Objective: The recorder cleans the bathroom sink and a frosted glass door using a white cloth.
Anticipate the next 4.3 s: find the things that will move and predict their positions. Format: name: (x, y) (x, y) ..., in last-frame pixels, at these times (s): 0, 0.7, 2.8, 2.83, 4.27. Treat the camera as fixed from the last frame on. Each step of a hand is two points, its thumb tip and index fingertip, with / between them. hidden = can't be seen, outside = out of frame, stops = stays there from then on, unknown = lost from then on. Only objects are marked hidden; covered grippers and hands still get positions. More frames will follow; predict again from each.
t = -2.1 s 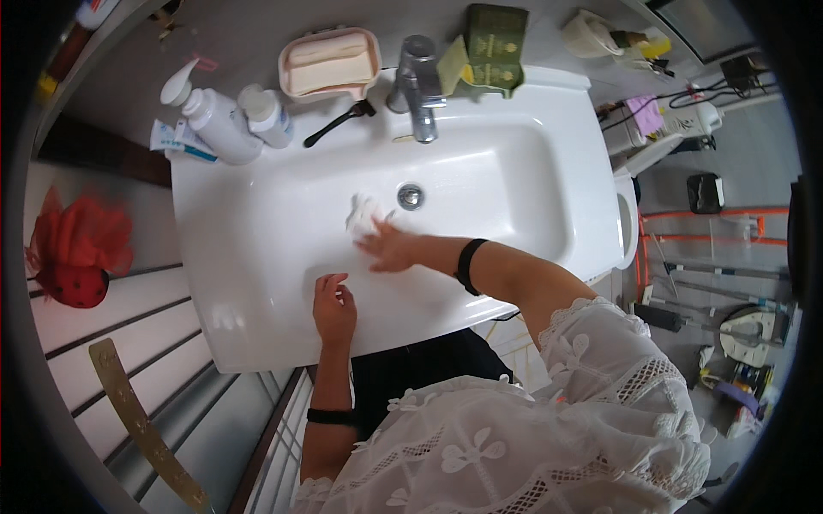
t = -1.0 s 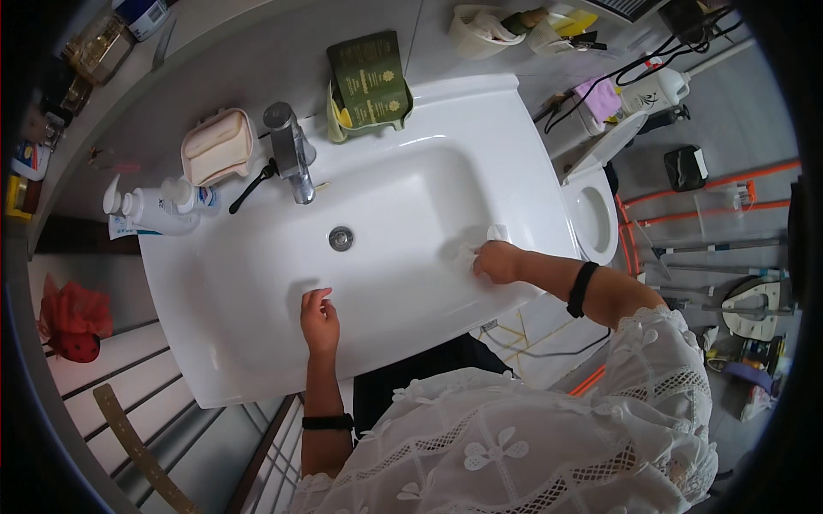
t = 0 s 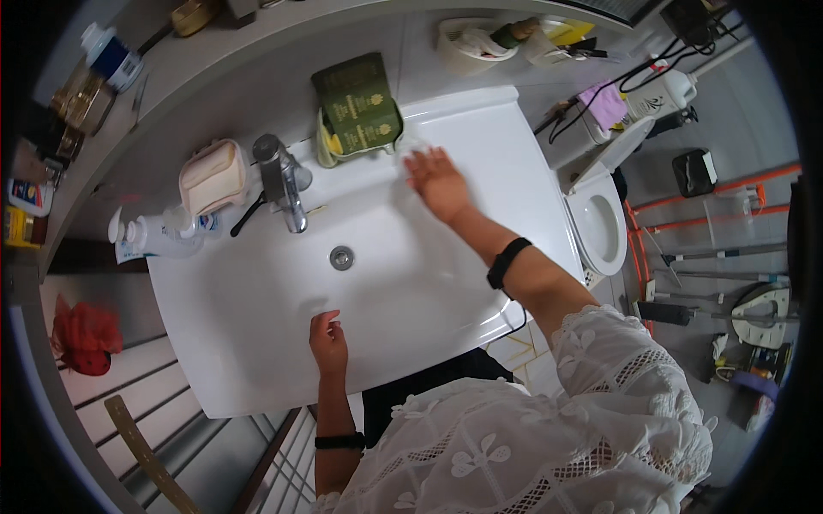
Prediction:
white cloth: (413, 148) (512, 140) (202, 334) (199, 327) (386, 338)
left hand: (334, 322)/(338, 309) (356, 307)/(360, 297) (242, 404)/(231, 392) (241, 403)/(231, 391) (254, 368)/(225, 351)
right hand: (416, 177)/(411, 155) (505, 173)/(511, 143) (227, 363)/(208, 346) (223, 356)/(204, 339) (388, 375)/(374, 350)

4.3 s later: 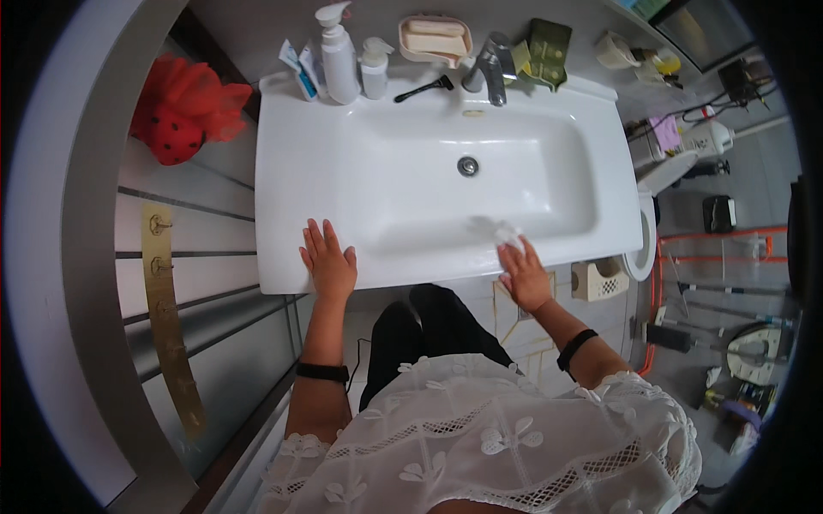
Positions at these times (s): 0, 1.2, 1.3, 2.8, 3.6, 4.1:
white cloth: (509, 238) (624, 254) (621, 257) (371, 290) hidden hidden
left hand: (349, 249)/(324, 221) (452, 282)/(451, 238) (450, 281)/(451, 237) (256, 390)/(258, 385) outside/(132, 511) (140, 494)/(107, 466)
right hand: (496, 278)/(496, 247) (612, 253)/(631, 252) (609, 253)/(627, 255) (392, 296)/(367, 265) unknown

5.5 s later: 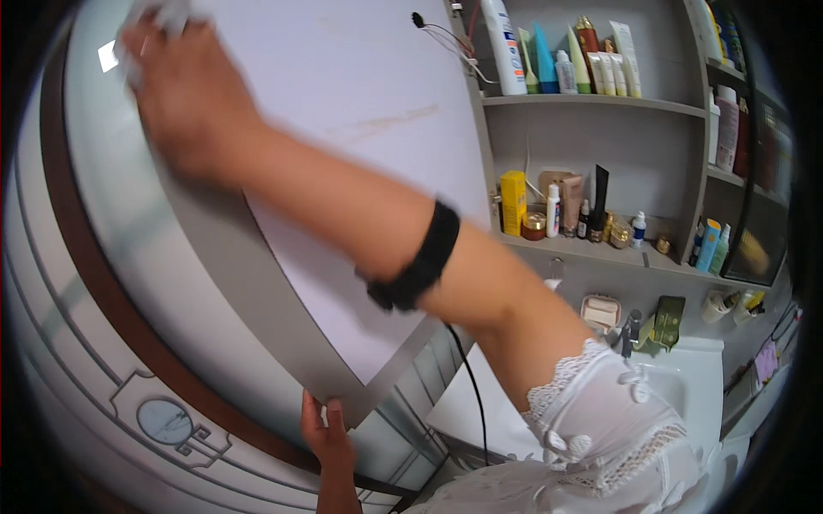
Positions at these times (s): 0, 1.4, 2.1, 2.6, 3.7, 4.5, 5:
white cloth: (154, 26) (490, 172) (334, 450) (190, 323) (241, 384) (271, 373) (328, 348)
frosted glass sliding door with brown frame: (165, 421) (165, 421) (165, 421) (165, 421) (176, 407) (179, 420) (185, 435)
left hand: (330, 399)/(321, 377) (327, 400)/(307, 381) (273, 440)/(256, 419) (259, 456)/(236, 432) (156, 497)/(139, 501) (150, 503)/(139, 510) (158, 507)/(144, 511)
right hand: (141, 90)/(138, 47) (479, 193)/(494, 171) (341, 476)/(324, 467) (185, 366)/(169, 330) (242, 411)/(224, 386) (269, 400)/(258, 376) (323, 373)/(320, 348)

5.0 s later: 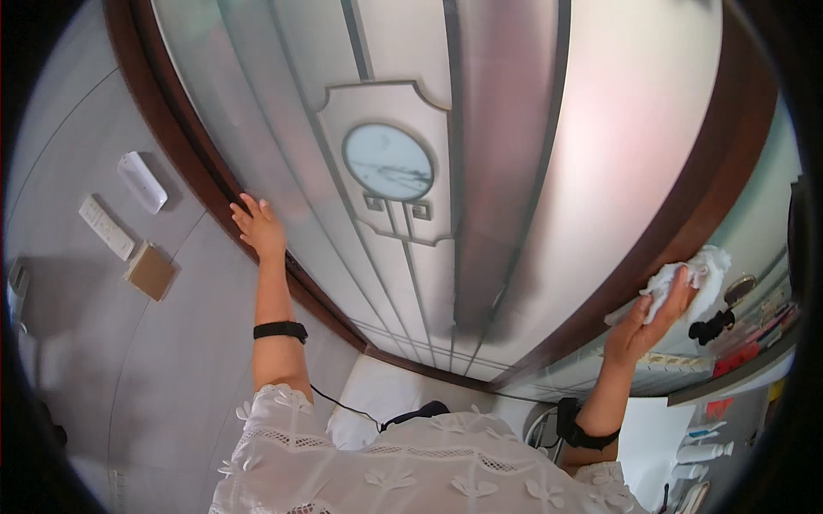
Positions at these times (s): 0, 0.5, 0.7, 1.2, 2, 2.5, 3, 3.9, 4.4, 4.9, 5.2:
white cloth: (685, 284) (687, 289) (676, 287) outside hidden hidden outside (274, 37) (683, 49) (357, 219) (209, 67)
frosted glass sliding door with brown frame: (388, 162) (391, 162) (353, 156) stops
right hand: (648, 294)/(680, 270) (652, 297)/(682, 277) (640, 298)/(670, 279) (596, 20)/outside unknown

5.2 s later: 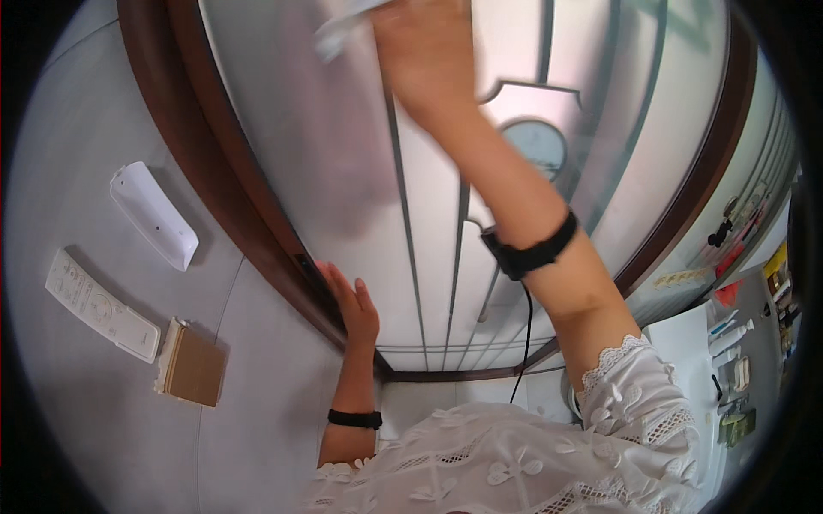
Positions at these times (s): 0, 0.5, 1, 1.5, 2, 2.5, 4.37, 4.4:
white cloth: (347, 26) (397, 264) (602, 264) (642, 245) (526, 178) (422, 187) (492, 330) (482, 331)
left hand: (358, 278)/(329, 260) (369, 312)/(342, 291) (366, 308)/(334, 291) (364, 311)/(331, 294) (359, 321)/(337, 293) (350, 336)/(335, 308) (330, 309)/(304, 289) (330, 309)/(304, 290)
right hand: (384, 33)/(386, 11) (423, 283)/(406, 267) (593, 254)/(615, 250) (611, 246)/(632, 239) (475, 215)/(485, 189) (437, 216)/(417, 198) (505, 320)/(512, 324) (490, 322)/(496, 326)

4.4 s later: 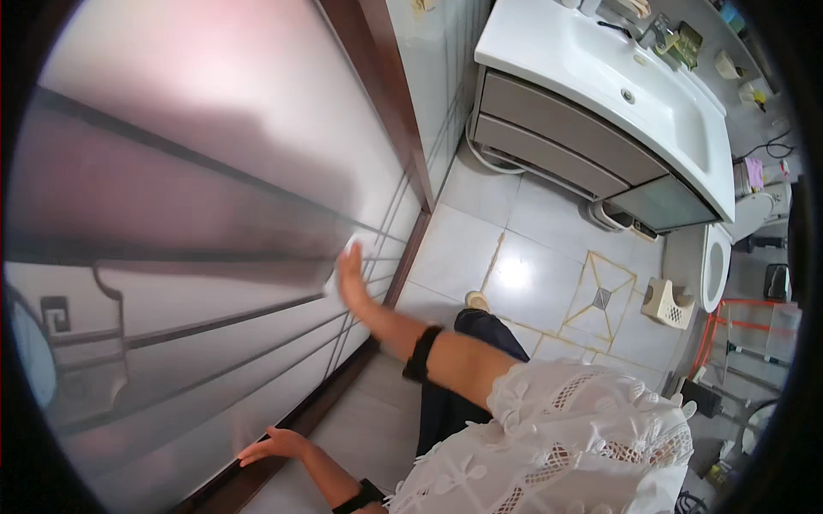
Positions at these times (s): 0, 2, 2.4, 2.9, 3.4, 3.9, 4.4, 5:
white cloth: (347, 263) (381, 238) (314, 349) (353, 312) (412, 204) (413, 203) (381, 301) (296, 370)
left hand: (263, 430)/(236, 454) (267, 442)/(241, 465) (266, 445)/(241, 465) (263, 445)/(239, 466) (267, 431)/(240, 469) (258, 441)/(233, 480) (263, 441)/(238, 476) (305, 388)/(302, 373)
right hand: (340, 251)/(353, 239) (354, 270)/(365, 248) (304, 392)/(297, 366) (344, 329)/(340, 318) (403, 212)/(409, 202) (408, 208)/(411, 198) (382, 288)/(380, 290) (287, 343)/(286, 350)

